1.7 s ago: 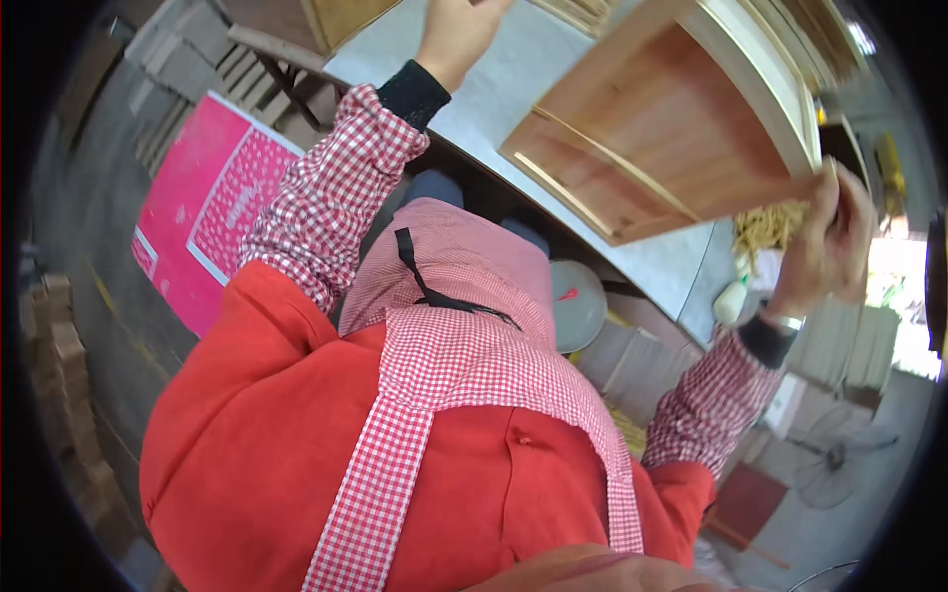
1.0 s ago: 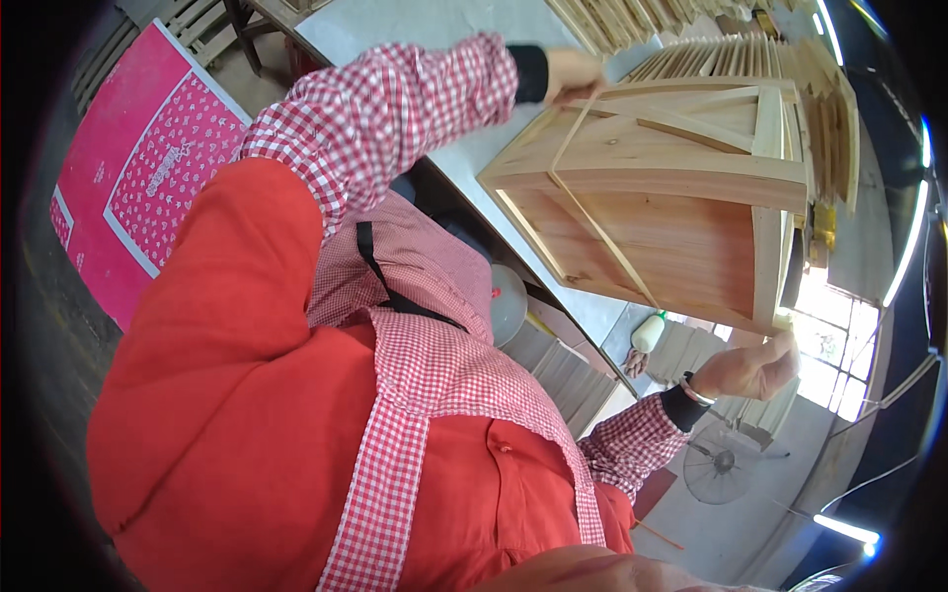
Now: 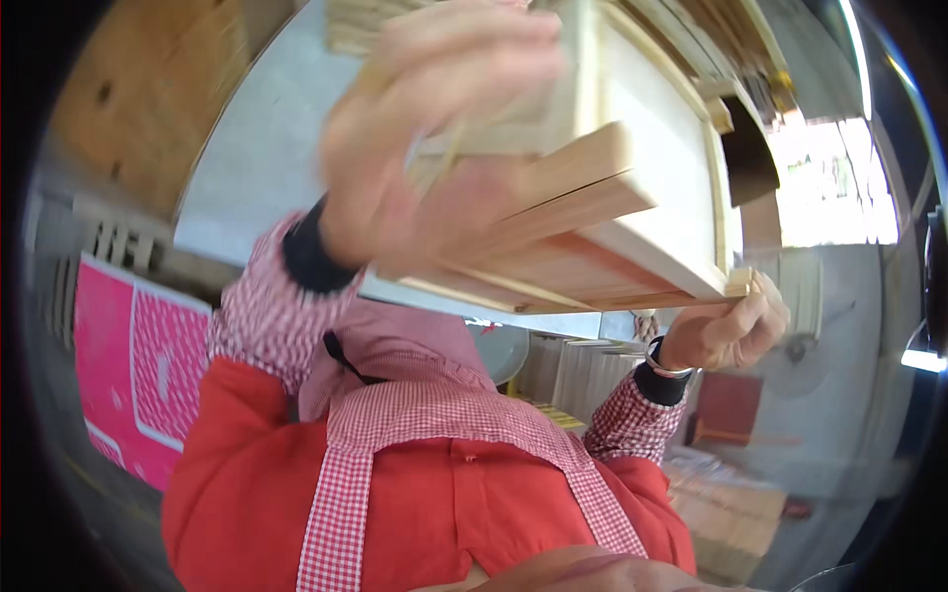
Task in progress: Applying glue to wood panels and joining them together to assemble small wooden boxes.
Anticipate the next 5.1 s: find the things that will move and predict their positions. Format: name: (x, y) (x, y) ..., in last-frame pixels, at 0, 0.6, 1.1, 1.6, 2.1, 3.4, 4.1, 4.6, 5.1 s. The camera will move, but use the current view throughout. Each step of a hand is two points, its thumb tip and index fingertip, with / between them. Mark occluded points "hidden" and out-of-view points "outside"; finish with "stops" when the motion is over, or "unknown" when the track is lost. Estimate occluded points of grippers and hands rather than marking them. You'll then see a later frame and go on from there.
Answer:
wooden box: (570, 178) (626, 134) (553, 149) (571, 148) (580, 101) (591, 126) (575, 110) (583, 120) (583, 120)
left hand: (522, 140)/(548, 86) (516, 30)/(515, 38) outside/(547, 29) outside/(552, 29) outside/(498, 3) outside/(521, 8) outside outside (696, 140)/(683, 143)
right hand: (758, 301)/(746, 297) (703, 233)/(697, 224) (662, 123)/(652, 134) (667, 122)/(658, 126) (681, 162)/(665, 166) (652, 96)/(641, 102) (552, 223)/(547, 228) (666, 162)/(661, 163) (716, 157)/(735, 168)

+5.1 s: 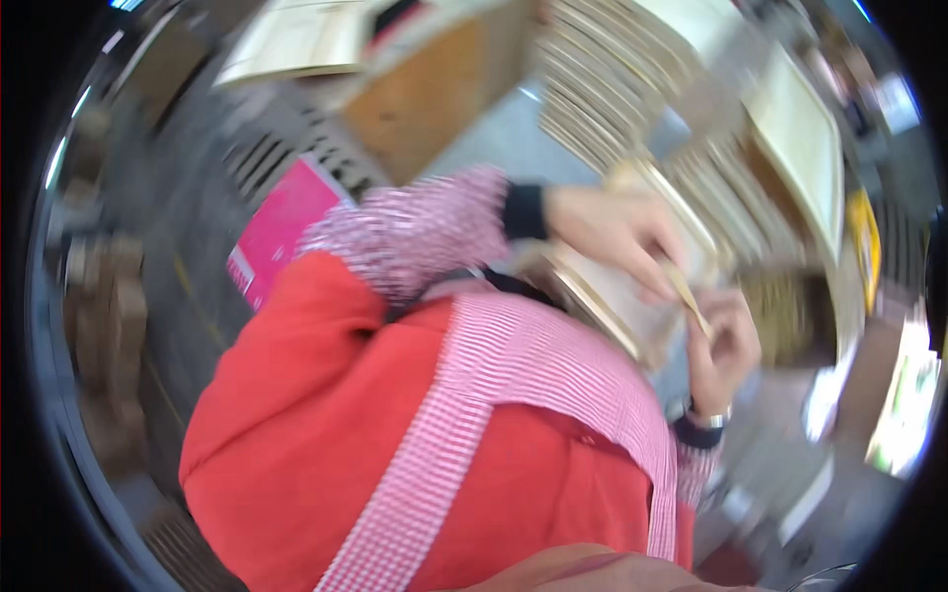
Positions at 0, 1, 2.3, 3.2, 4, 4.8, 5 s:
tan rubber band: (686, 296) (616, 303) (639, 339) (646, 347) (610, 296) (576, 331) (576, 325)
left hand: (664, 304)/(669, 304) (542, 261)/(563, 229) (620, 343)/(651, 309) (629, 340)/(651, 306) (671, 125)/(682, 146) (628, 210)/(638, 203) (625, 204)/(634, 197)
right hand: (693, 322)/(702, 334) (668, 391)/(697, 390) (656, 372)/(676, 358) (623, 381)/(631, 375) (594, 321)/(599, 308) (689, 330)/(707, 313) (688, 321)/(705, 304)

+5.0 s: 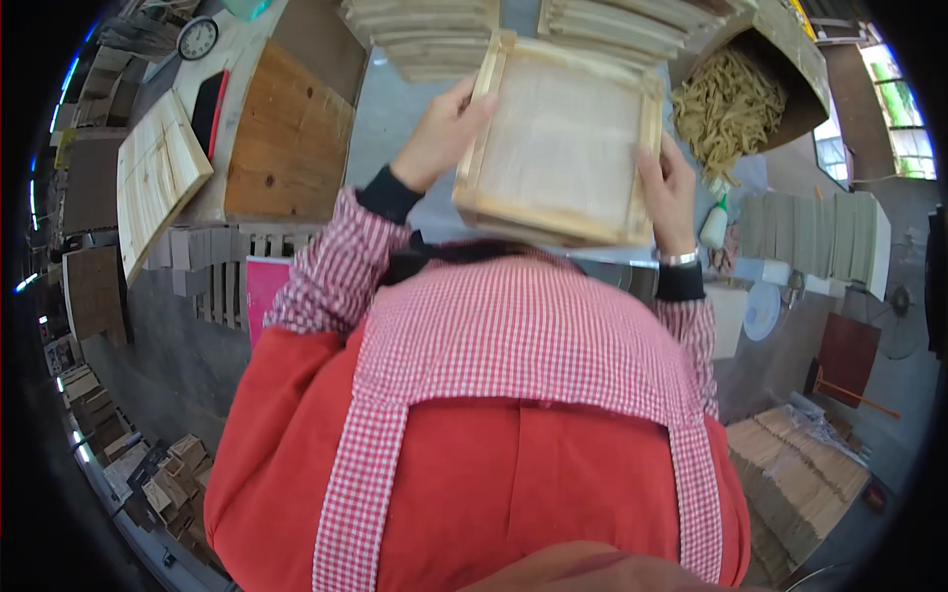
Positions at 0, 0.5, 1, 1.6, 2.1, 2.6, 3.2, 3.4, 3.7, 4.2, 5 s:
wooden box: (563, 141) (556, 144) (555, 144) (555, 144) (554, 148) (555, 150) (553, 141) (547, 144) (551, 136) (539, 137) (532, 164)
tan rubber band: (548, 226) (543, 227) (545, 226) (548, 224) (549, 223) (545, 212) (526, 205) (522, 206) (531, 217) (527, 204) (524, 206)
left hand: (493, 94)/(500, 80) (474, 56)/(482, 52) (496, 31)/(515, 45) (483, 31)/(498, 35) (510, 147)/(514, 102) (492, 31)/(507, 34) (426, 113)/(449, 111) (477, 92)/(484, 89) (487, 100)/(495, 87) (496, 121)/(491, 100) (453, 82)/(454, 70)
right hand: (642, 143)/(647, 116) (664, 105)/(664, 93) (656, 73)/(652, 86) (642, 64)/(647, 66) (608, 176)/(614, 124) (654, 199)/(652, 171) (685, 97)/(665, 92) (660, 144)/(649, 134) (636, 149)/(635, 131) (590, 146)/(603, 128) (632, 125)/(631, 95)

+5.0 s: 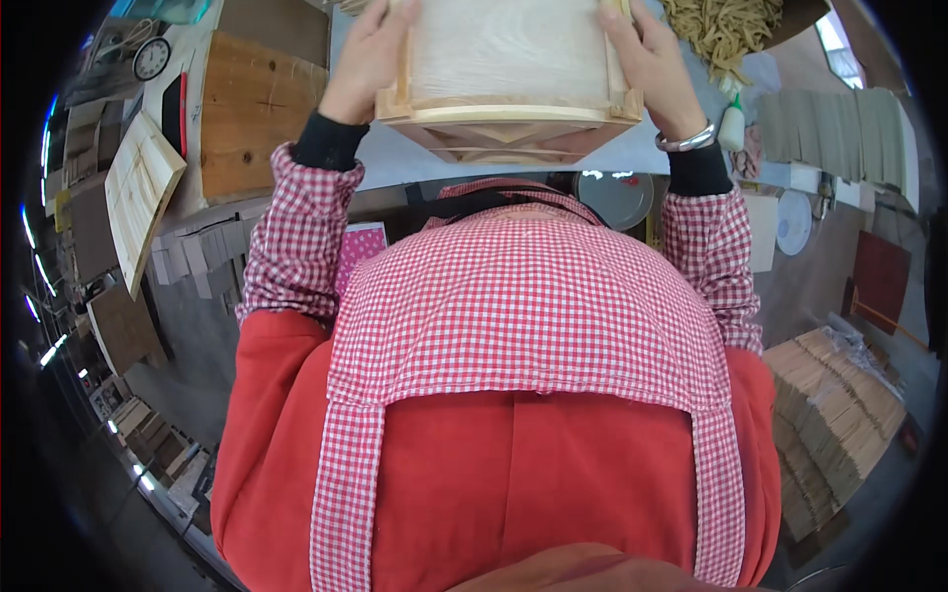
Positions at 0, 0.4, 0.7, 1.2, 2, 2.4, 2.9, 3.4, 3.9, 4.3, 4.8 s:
wooden box: (508, 71) (483, 81) (478, 67) (484, 57) (506, 92) (572, 44) (526, 57) (520, 38) (506, 54) (490, 62) (528, 41)
tan rubber band: hidden hidden (567, 84) (566, 84) (557, 115) (551, 135) (521, 135) hidden hidden hidden hidden
tan rubber band: (508, 117) (467, 123) (427, 135) (426, 148) outside hidden hidden hidden hidden hidden hidden
left hand: (404, 9)/outside (375, 19)/(393, 23) (357, 24)/(374, 33) (341, 35)/(365, 38) (416, 45)/outside outside (380, 41)/(421, 22) (395, 88)/(420, 55) (389, 40)/(426, 26) (446, 11)/outside outside
right hand: (606, 6)/outside (604, 25)/(590, 25) (561, 102)/(563, 108) (575, 109)/(572, 112) (674, 99)/(679, 58) (723, 149)/(681, 91) (675, 95)/(628, 71) (657, 125)/(635, 117) (621, 100)/(627, 54) (473, 103)/(426, 84) (547, 35)/outside

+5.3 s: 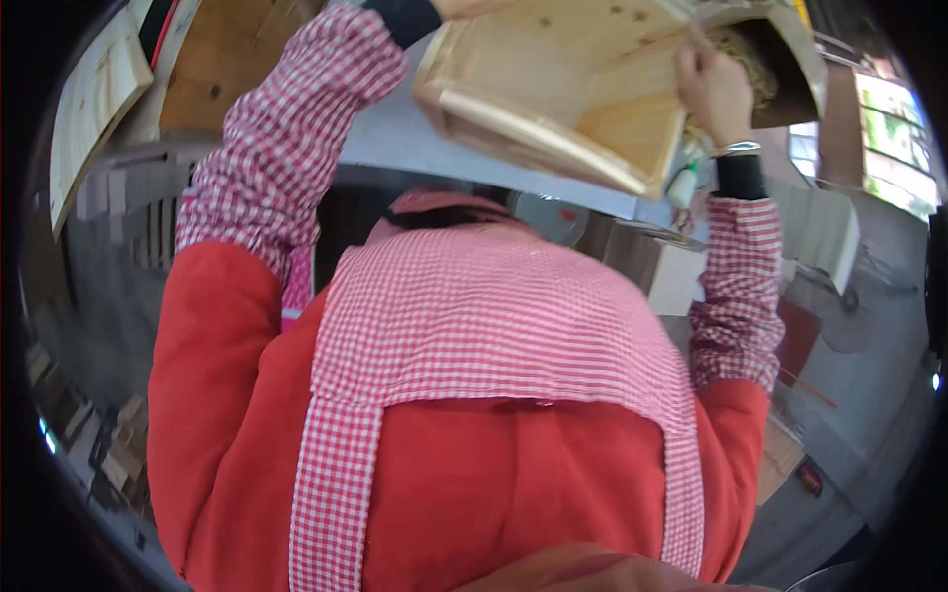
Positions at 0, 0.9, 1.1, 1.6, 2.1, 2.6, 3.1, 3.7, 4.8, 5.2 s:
wooden box: (555, 89) (488, 146) (385, 249) (167, 271) (133, 177) (143, 163) (157, 157) stops
tan rubber band: hidden hidden hidden (197, 196) (191, 180) (187, 168) (184, 158) stops
pink cloth rag: (683, 219) (683, 219) (683, 219) (683, 219) (683, 219) (683, 219) (683, 219) hidden (744, 261) (778, 210)
left hand: outside (325, 110)/(337, 92) (229, 308)/(230, 266) (185, 338)/(182, 312) (132, 168)/(143, 163) (155, 137)/(155, 146) (378, 185)/(374, 191) (516, 285)/(504, 279) (488, 178)/(486, 172) (495, 196)/(491, 188)
right hand: (682, 47)/(685, 35) (683, 10)/outside outside (592, 22)/(565, 10) (604, 160)/(596, 163) (592, 207)/(587, 207) (638, 172)/(642, 165) (651, 147)/(655, 132) (763, 243)/(764, 237) (783, 211)/(785, 205)

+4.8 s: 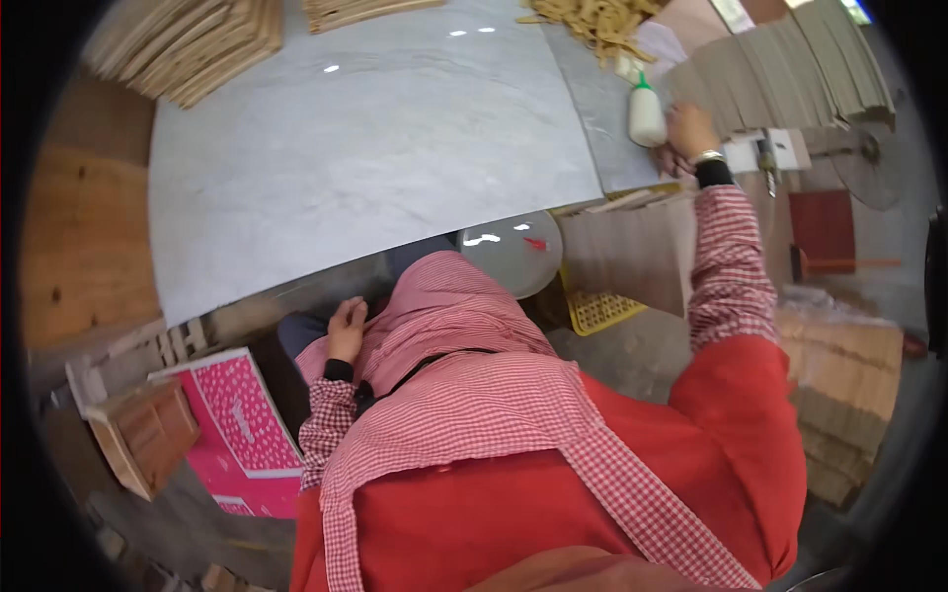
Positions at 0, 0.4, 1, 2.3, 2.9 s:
pink cloth rag: (674, 155) (652, 77) (266, 177) (421, 113) (386, 236)
left hand: (357, 306)/(357, 300) (355, 331)/(350, 323) (351, 328)/(337, 319) (316, 383)/(322, 387) (309, 376)/(314, 382)
right hand: (673, 120)/(669, 111) (646, 69)/(644, 59) (275, 225)/(253, 205) (422, 99)/(435, 91) (406, 236)/(390, 210)

